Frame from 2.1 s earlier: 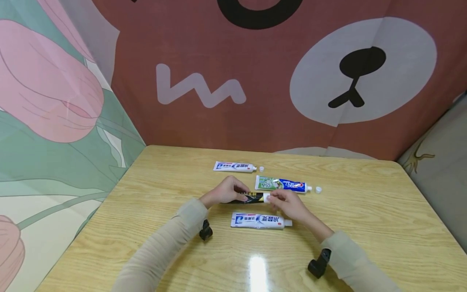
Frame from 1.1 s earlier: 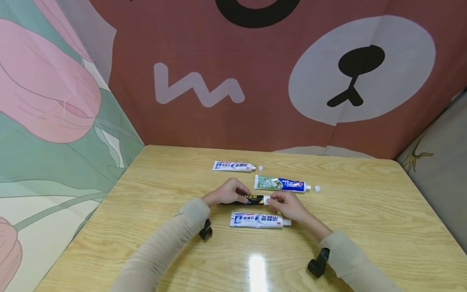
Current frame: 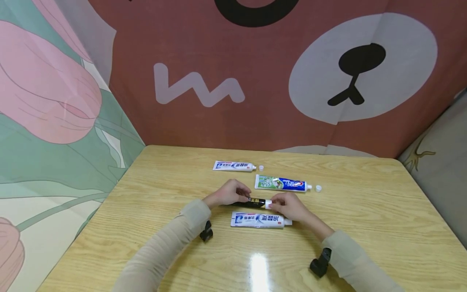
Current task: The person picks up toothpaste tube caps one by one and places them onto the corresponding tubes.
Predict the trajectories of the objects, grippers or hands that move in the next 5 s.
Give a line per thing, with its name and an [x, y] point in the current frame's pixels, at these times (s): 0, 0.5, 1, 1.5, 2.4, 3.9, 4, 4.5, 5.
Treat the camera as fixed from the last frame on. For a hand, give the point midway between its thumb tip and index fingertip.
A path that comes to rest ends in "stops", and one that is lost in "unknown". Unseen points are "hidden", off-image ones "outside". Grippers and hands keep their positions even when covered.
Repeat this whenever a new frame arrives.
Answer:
black toothpaste tube: [247, 203] [259, 199] stops
left hand: [252, 198] [258, 192] [271, 184] [284, 178] [294, 176] [293, 185] stops
right hand: [271, 205] [279, 200] [302, 191] [317, 186] stops

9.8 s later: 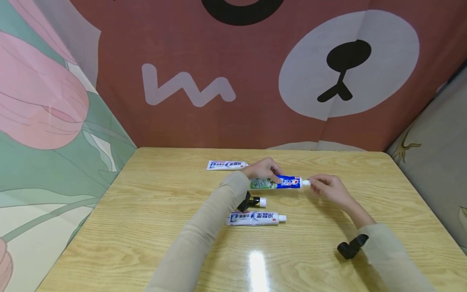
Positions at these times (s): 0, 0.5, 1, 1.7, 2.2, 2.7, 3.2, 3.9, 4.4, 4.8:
left hand: [285, 180] [287, 181] [287, 180] [287, 181] [286, 181] [287, 181] [286, 181] [283, 181] [276, 176] [262, 171]

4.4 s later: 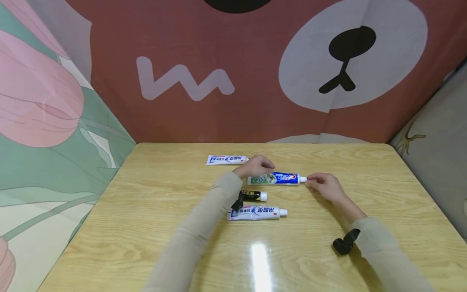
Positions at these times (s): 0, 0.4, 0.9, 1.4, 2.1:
left hand: [276, 170] [262, 166] [244, 165] [230, 166] [229, 153]
right hand: [310, 180] [310, 179] [306, 174] [290, 169] [266, 159]

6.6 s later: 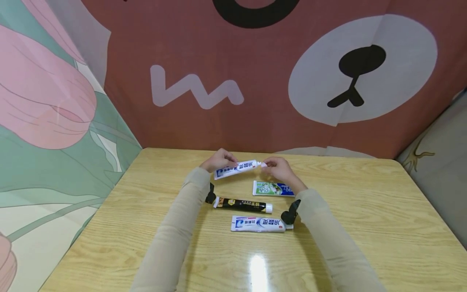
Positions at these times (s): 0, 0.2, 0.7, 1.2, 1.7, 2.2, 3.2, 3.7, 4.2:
left hand: [240, 164] [240, 164] [237, 163] [237, 164] [241, 166] [244, 168] [248, 169] stops

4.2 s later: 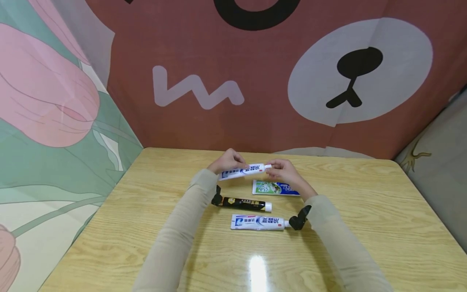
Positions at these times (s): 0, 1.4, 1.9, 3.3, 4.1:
left hand: [251, 168] [249, 169] [249, 169] [237, 163] [237, 159]
right hand: [268, 167] [268, 171] [270, 171] [275, 170] [278, 169]

